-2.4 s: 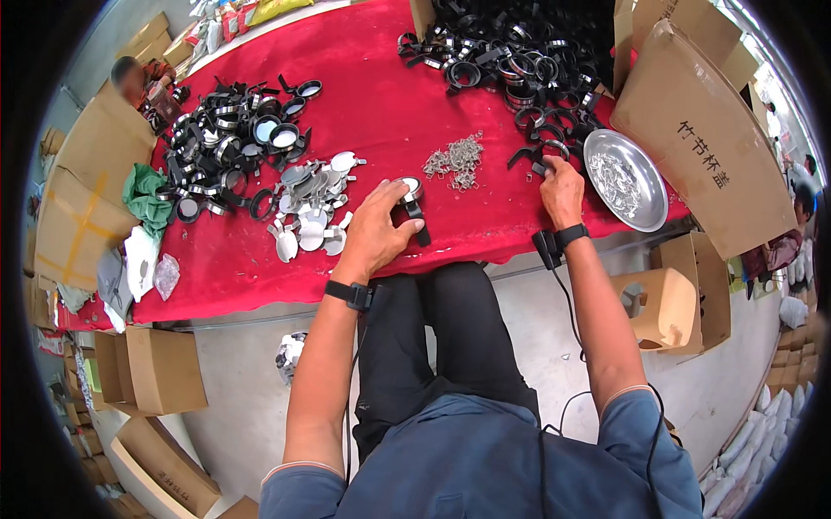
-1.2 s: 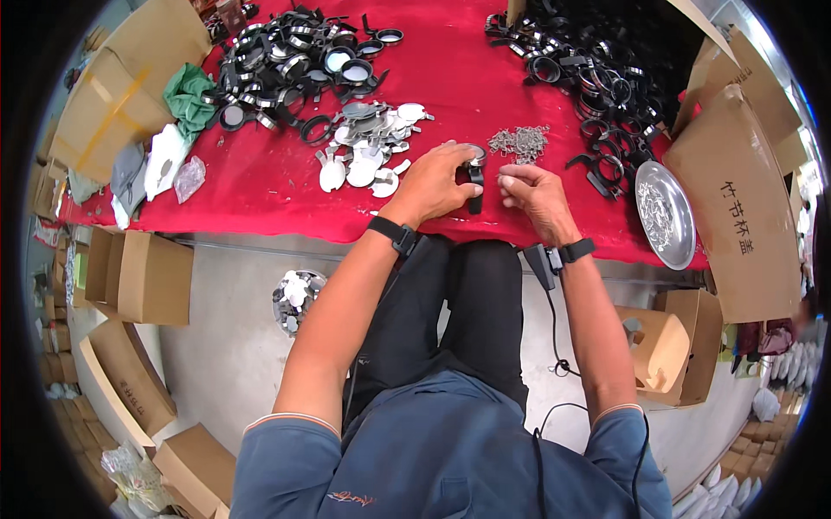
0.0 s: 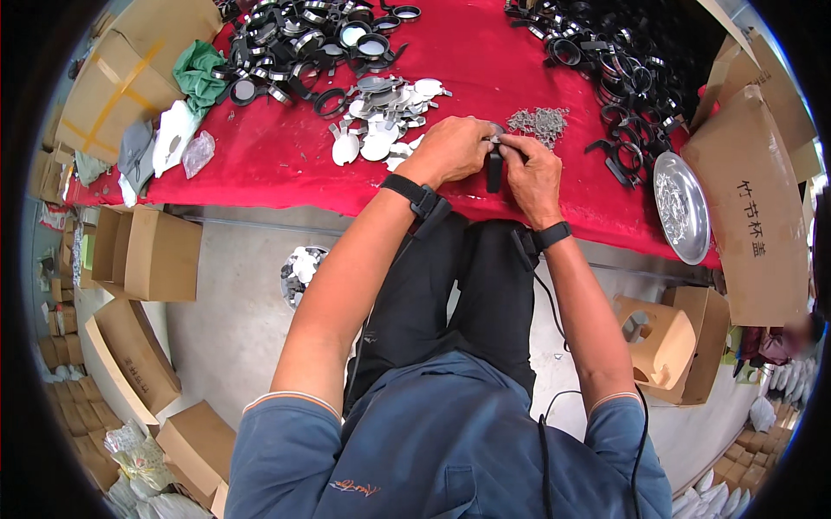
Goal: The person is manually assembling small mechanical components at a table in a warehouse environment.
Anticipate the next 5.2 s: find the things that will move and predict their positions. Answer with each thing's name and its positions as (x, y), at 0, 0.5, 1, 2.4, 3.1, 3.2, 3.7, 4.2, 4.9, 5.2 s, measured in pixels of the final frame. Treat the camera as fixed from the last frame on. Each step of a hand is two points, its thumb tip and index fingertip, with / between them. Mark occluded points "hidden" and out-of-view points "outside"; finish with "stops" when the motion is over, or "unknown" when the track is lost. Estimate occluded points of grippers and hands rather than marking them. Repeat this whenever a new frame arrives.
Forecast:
black handled ring with metal lid: (493, 139) (496, 137) (492, 134) (477, 135) (493, 136) stops
small metal hinge pin: hidden hidden hidden hidden (539, 162) (523, 157) (498, 145) (491, 144) hidden hidden
left hand: (487, 141)/(494, 132) (487, 142)/(494, 133) (478, 141)/(489, 133) (467, 140)/(473, 126) (482, 143)/(489, 138) stops
right hand: (506, 146)/(503, 137) (504, 145)/(500, 138) (496, 146)/(492, 139) (660, 219)/(667, 220) (545, 160)/(536, 164) (529, 153)/(522, 157) (502, 139)/(496, 151) (496, 140)/(492, 150) (500, 155)/(496, 147) (500, 161)/(499, 148)

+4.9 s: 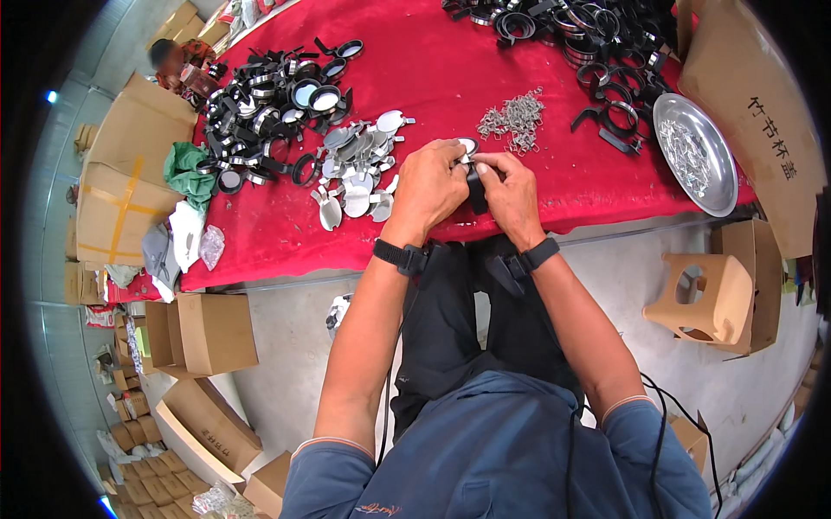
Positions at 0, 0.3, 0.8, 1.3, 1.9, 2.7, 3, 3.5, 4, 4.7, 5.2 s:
black handled ring with metal lid: (466, 152) (468, 153) (469, 149) (474, 154) (485, 158) (482, 152) (485, 161) (481, 154) (442, 150) (386, 97) (358, 73)
flat dark metal tool: (617, 143) (617, 143) (614, 140) (559, 140) (485, 145) (481, 151) (511, 148) (563, 146) (576, 141) (595, 143) (578, 148)
left hand: (458, 165)/(461, 147) (461, 166)/(466, 148) (459, 162)/(463, 143) (480, 179)/(468, 149) (487, 188)/(469, 142) (479, 164)/(474, 147) (495, 190)/(475, 148) (491, 212)/(469, 139) (445, 210)/(433, 131) (379, 79)/(367, 52) (498, 116)/(488, 87)
right hand: (481, 167)/(476, 160) (480, 176)/(476, 162) (625, 140)/(623, 124) (633, 142)/(631, 136) (492, 174)/(496, 151) (476, 162)/(492, 148) (495, 169)/(505, 162) (571, 146)/(569, 147) (584, 142)/(577, 147) (590, 151)/(593, 143) (578, 159)/(580, 143)

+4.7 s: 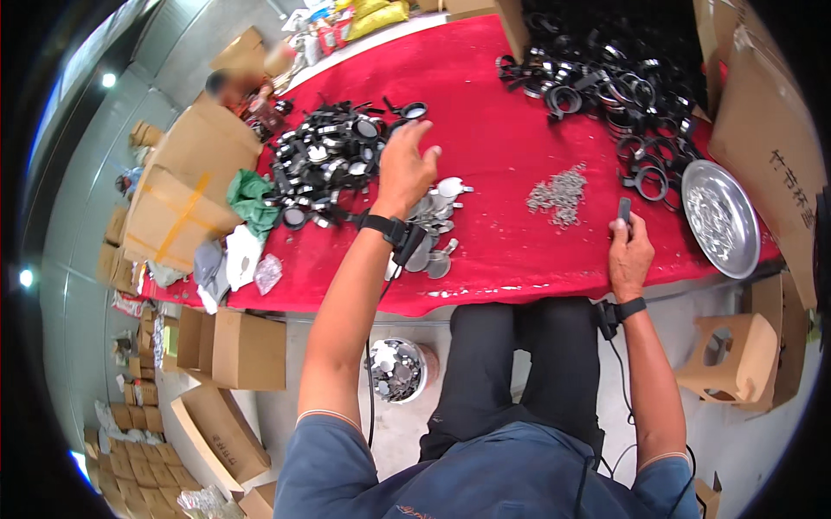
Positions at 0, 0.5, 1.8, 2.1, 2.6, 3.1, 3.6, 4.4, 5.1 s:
black handled ring with metal lid: (443, 165) (416, 139) stops
black handled ring with steel band: (651, 183) (651, 183) (651, 183) (651, 183) (651, 183) (651, 183) (651, 183) (549, 192) (516, 217)
flat dark metal tool: (625, 213) (609, 219) (609, 223) (606, 223) (606, 223) (605, 223) (627, 218) (639, 220) (639, 220)
left hand: (437, 149)/(427, 122) (540, 189)/(532, 161) (421, 229)/(390, 217) (431, 215)/(394, 206) (437, 184)/(414, 172) (453, 214)/(454, 196) (601, 182)/(613, 167) (533, 236)/(536, 229) (463, 273)/(434, 265)
right hand: (620, 220)/(624, 213) (609, 228)/(612, 213) (609, 230)/(612, 215) (606, 231)/(608, 215) (606, 230)/(609, 215) (606, 232)/(609, 216) (635, 227)/(638, 210) (553, 232)/(553, 237) (525, 254)/(541, 246)

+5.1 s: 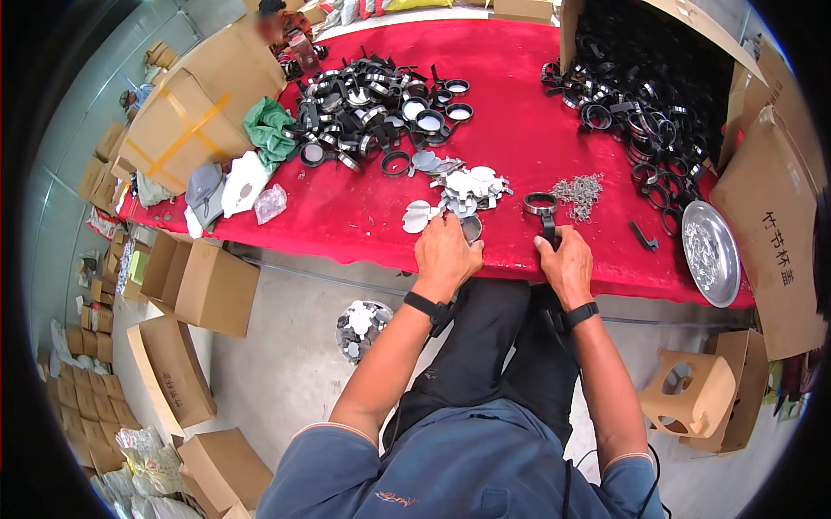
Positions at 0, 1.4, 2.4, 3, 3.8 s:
round metal lid with tab: (469, 228) (551, 216) (534, 206) stops
left hand: (479, 243)/(454, 229) (539, 229)/(547, 228) (536, 220)/(526, 197) (534, 220)/(527, 201) (527, 222)/(526, 205)
right hand: (540, 239)/(555, 237) (561, 244)/(554, 235) (552, 213)/(554, 208) (551, 220)/(553, 214) (544, 211)/(543, 219)

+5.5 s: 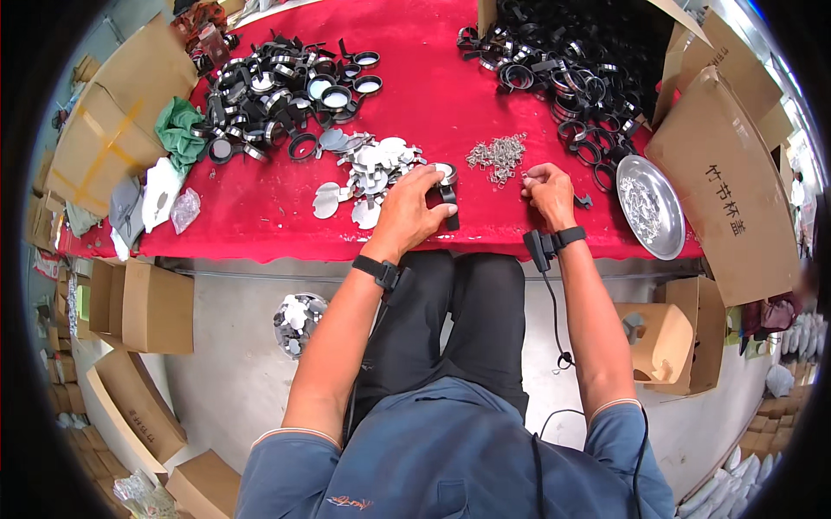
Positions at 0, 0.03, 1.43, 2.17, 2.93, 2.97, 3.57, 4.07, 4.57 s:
black handled ring with steel band: (443, 178) (443, 178) (462, 173) (452, 173) stops
round metal lid with tab: (443, 173) (443, 173) (461, 166) (452, 166) (460, 165) (461, 166) (460, 167) (461, 167) (454, 170)
small wire spring: (525, 176) (525, 174) (489, 182) (491, 186) (464, 177) (464, 177) (462, 174) hidden hidden
left hand: (449, 208)/(439, 173) (449, 208)/(439, 173) (468, 200)/(463, 161) (450, 220)/(445, 218) (461, 190)/(460, 166) (459, 187)/(460, 167) (454, 177)/(457, 167) (452, 176)/(458, 164) (443, 181)/(449, 175)
right hand: (525, 181)/(526, 177) (526, 180)/(527, 175) (493, 181)/(492, 174) (498, 189)/(497, 182) (477, 183)/(470, 175) (478, 183)/(470, 175) (471, 178)/(470, 170) (470, 200)/(472, 186) (546, 200)/(548, 186)

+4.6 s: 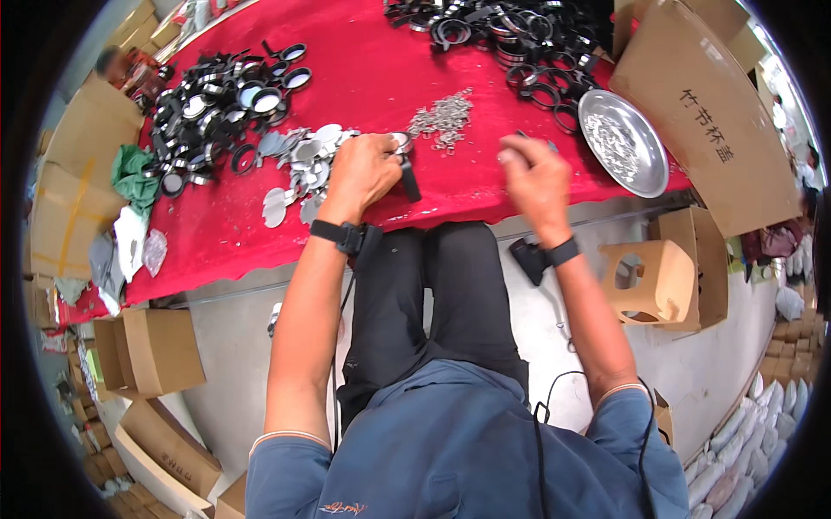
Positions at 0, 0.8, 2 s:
right hand: (506, 154)/(506, 139) (620, 158)/(621, 157) (435, 144)/(432, 146)

